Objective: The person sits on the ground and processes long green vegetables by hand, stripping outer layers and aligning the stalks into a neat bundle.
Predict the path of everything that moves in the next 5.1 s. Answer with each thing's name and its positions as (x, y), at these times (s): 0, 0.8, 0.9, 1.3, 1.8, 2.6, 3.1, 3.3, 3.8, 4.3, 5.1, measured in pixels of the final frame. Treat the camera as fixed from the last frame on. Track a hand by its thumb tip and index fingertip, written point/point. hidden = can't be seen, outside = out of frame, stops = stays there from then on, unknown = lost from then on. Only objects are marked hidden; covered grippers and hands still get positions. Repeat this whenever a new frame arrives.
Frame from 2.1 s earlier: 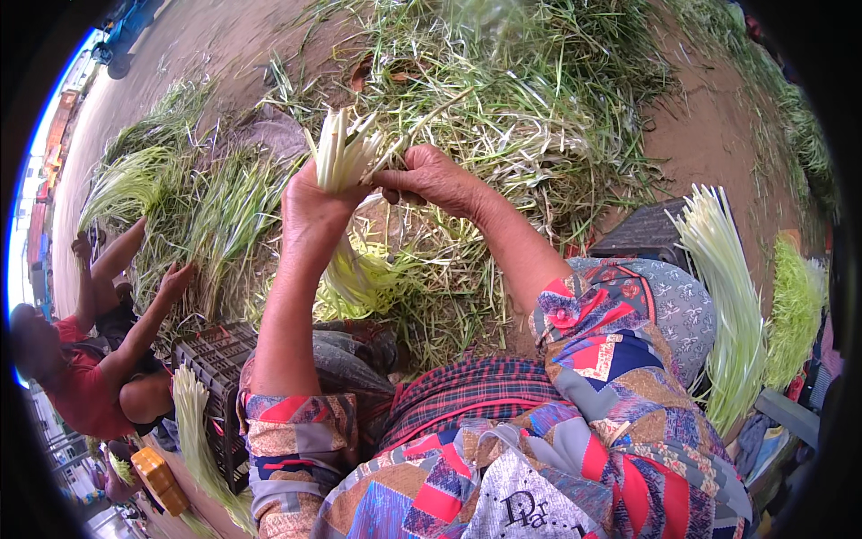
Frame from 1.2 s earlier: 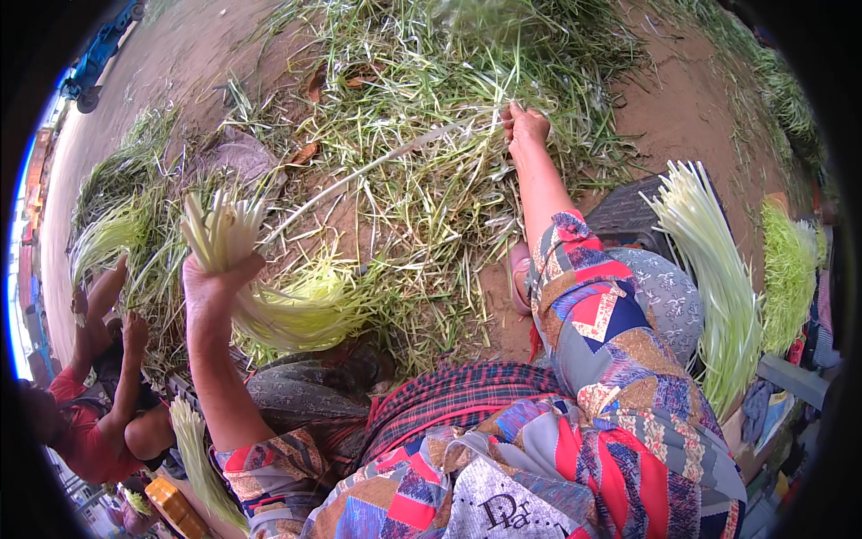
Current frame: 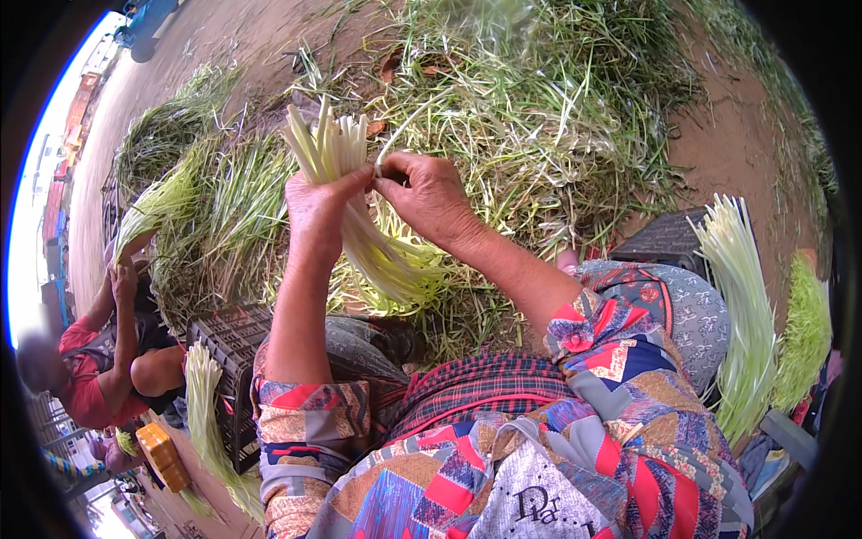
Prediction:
bundle of pale yellow-green chives: (364, 243) (343, 257) (346, 257) (315, 262) (329, 254) (335, 246) (356, 236) (353, 249) (351, 262) (346, 254) (323, 251)
single chive stalk: (401, 131) (429, 165) (413, 174) (388, 165) (424, 165) hidden hidden hidden hidden hidden hidden
single chive stalk: hidden hidden hidden hidden hidden (563, 119) (435, 112) (391, 166) (425, 160) (411, 148) (426, 120)
left hand: (369, 171)/(359, 160) (359, 197)/(349, 180) (363, 197)/(354, 178) (310, 188)/(300, 176) (322, 171)/(311, 158) (332, 181)/(316, 169) (367, 172)/(347, 152) (365, 170)/(350, 150) (369, 182)/(354, 161) (343, 175)/(333, 160) (307, 177)/(291, 163)
right hand: (374, 183)/(380, 182) (553, 135)/(560, 110) (493, 150)/(487, 103) (440, 162)/(438, 171) (429, 169)/(432, 173) (555, 147)/(560, 147) (462, 145)/(461, 141) (419, 168)/(416, 166) (487, 123)/(487, 121) (475, 167)/(478, 167) (563, 96)/(560, 93)

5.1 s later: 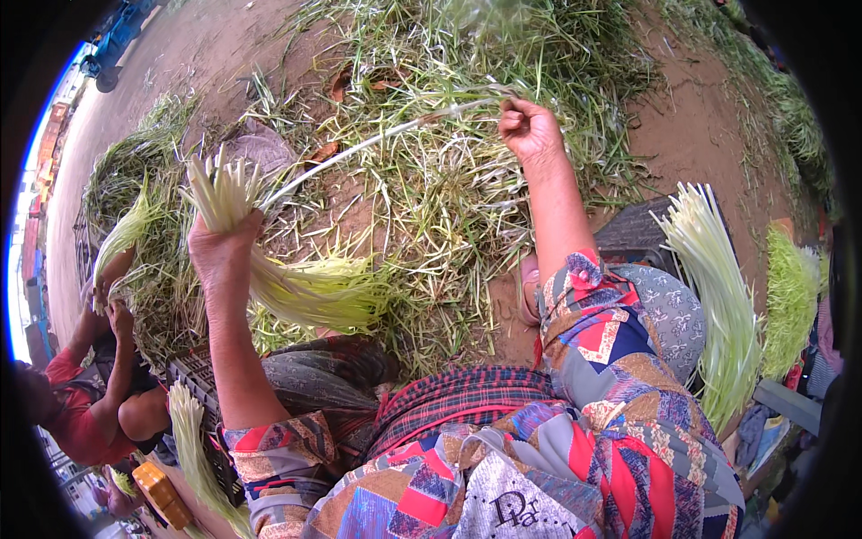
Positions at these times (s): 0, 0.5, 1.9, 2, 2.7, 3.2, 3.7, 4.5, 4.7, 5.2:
bundle of pale yellow-green chives: (280, 286) (246, 297) (271, 288) (273, 288) (340, 277) (299, 305) (320, 338) (345, 324) (382, 338) (273, 224)
single chive stalk: (370, 141) (284, 168) (298, 169) (295, 168) (390, 112) (283, 192) hidden hidden hidden hidden
left hand: (256, 213)/(241, 200) (212, 235)/(199, 227) (244, 219)/(230, 208) (246, 217)/(232, 205) (322, 194)/(298, 179) (263, 221)/(241, 195) (307, 254)/(280, 230) (360, 260)/(330, 219) (395, 272)/(366, 222) (317, 349)/(217, 182)
right hand: (512, 99)/(509, 97) (546, 184)/(547, 195) unknown

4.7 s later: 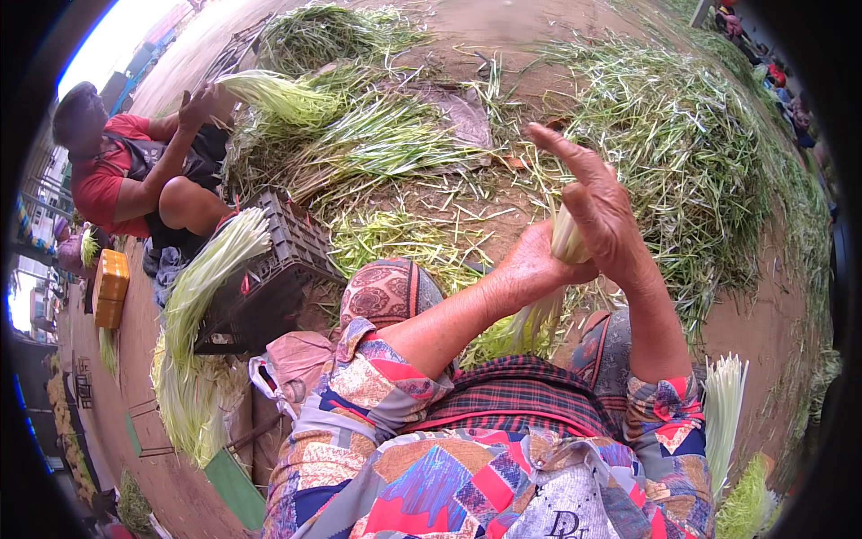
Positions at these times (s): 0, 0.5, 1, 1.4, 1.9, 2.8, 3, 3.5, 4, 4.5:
bundle of pale yellow-green chives: (544, 307) (615, 199) (589, 322) (568, 373) (578, 335) (641, 219) (614, 205) (517, 323) (537, 337) (568, 350)
left hand: (596, 274)/(590, 235) (649, 265)/(589, 146) (669, 283)/(706, 202) (660, 309)/(690, 285) (640, 294)/(642, 261) (590, 275)/(559, 172) (534, 217)/(525, 144) (330, 328)/(332, 314) (334, 280)/(338, 268) (604, 331)/(604, 324)
right hand: (572, 193)/(550, 119) (548, 258)/(568, 200) (571, 359)/(551, 315) (538, 370)/(537, 325) (538, 359)/(539, 315) (687, 174)/(714, 148) unknown

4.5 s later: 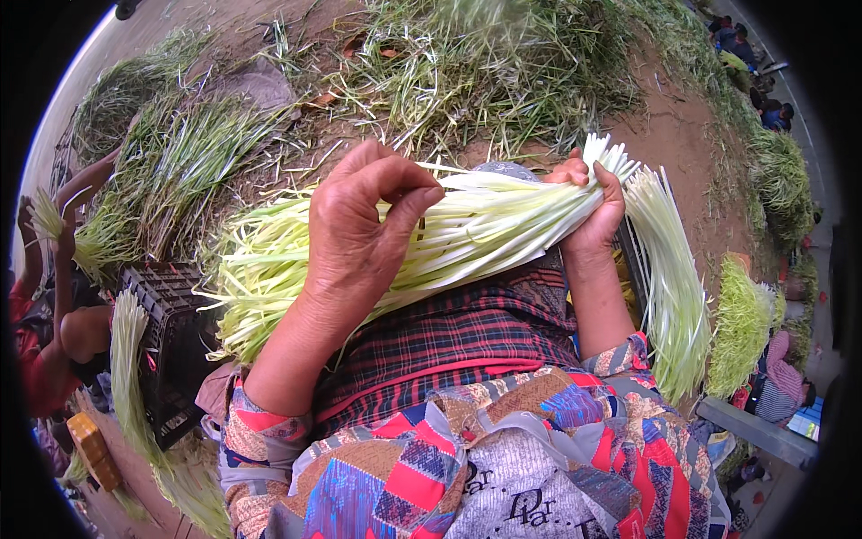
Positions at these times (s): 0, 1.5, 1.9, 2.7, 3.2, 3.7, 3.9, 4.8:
bundle of pale yellow-green chives: (438, 240) (438, 241) (398, 250) (412, 268) (425, 263) (428, 271) (440, 271) (422, 253)
left hand: (429, 196)/(423, 188) (330, 223)/(321, 220) (155, 263)/(154, 259) (215, 266)/(219, 263) (317, 232)/(317, 223) (293, 152)/(301, 134) (409, 168)/(421, 150) (183, 230)/(182, 227)
right hand: (601, 165)/(580, 152) (608, 175)/(586, 158) (614, 177)/(594, 154) (617, 175)/(593, 152) (618, 177)/(593, 154) (618, 182)/(593, 158) (620, 183)/(594, 159) (636, 182)/(614, 158)

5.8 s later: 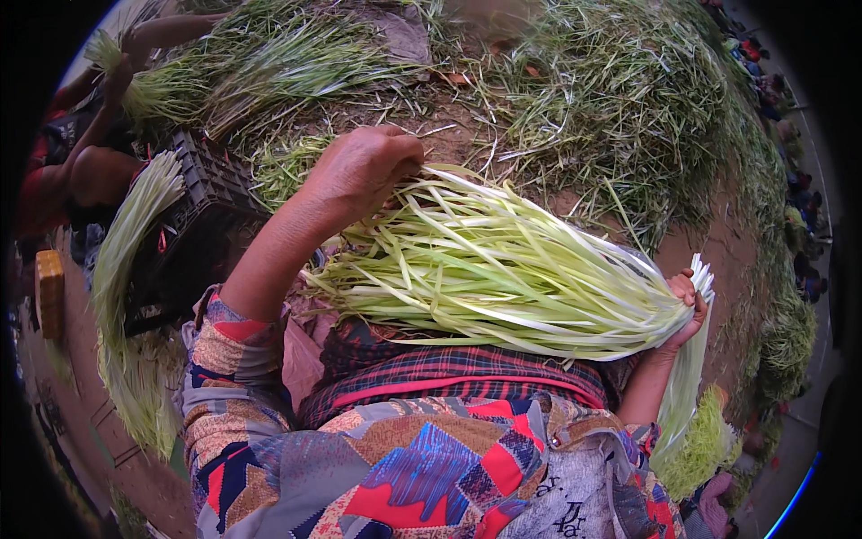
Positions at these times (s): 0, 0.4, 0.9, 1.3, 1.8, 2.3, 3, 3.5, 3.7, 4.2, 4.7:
bundle of pale yellow-green chives: (505, 272) (507, 266) (518, 269) (502, 262) (518, 255) (515, 254) (524, 257) (521, 254) (521, 258) (535, 264) (523, 266)
left hand: (412, 171)/(417, 159) (355, 136)/(360, 123) (413, 190)/(414, 179) (309, 187)/(308, 183) (396, 231)/(393, 207) (285, 204)/(287, 211) (379, 242)/(376, 229) (304, 177)/(315, 178) (326, 231)/(330, 196) (364, 260)/(372, 221) (303, 210)/(304, 195)

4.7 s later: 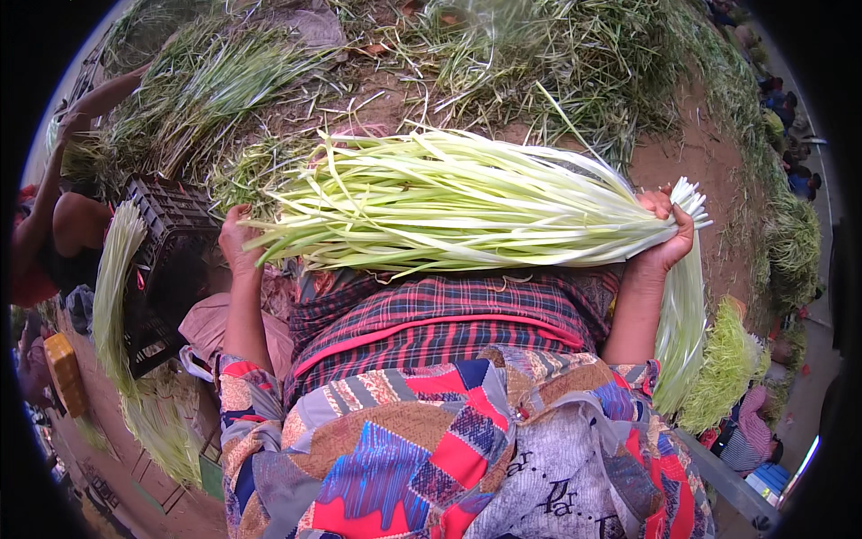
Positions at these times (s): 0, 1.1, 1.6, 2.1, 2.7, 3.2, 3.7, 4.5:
bundle of pale yellow-green chives: (471, 209) (516, 187) (517, 186) (515, 188) (518, 192) (495, 188) (504, 190) (502, 197)
left hand: (250, 216)/(248, 203) (222, 181)/(219, 167) (483, 163)/(497, 148) (501, 199)/(508, 190) (496, 134)/(497, 129) (233, 106)/(231, 96) (432, 130)/(435, 120) (337, 100)/(335, 86)
right hand: (679, 211)/(671, 188) (681, 225)/(676, 223) (675, 227)/(671, 223) (673, 226)/(667, 224) stops

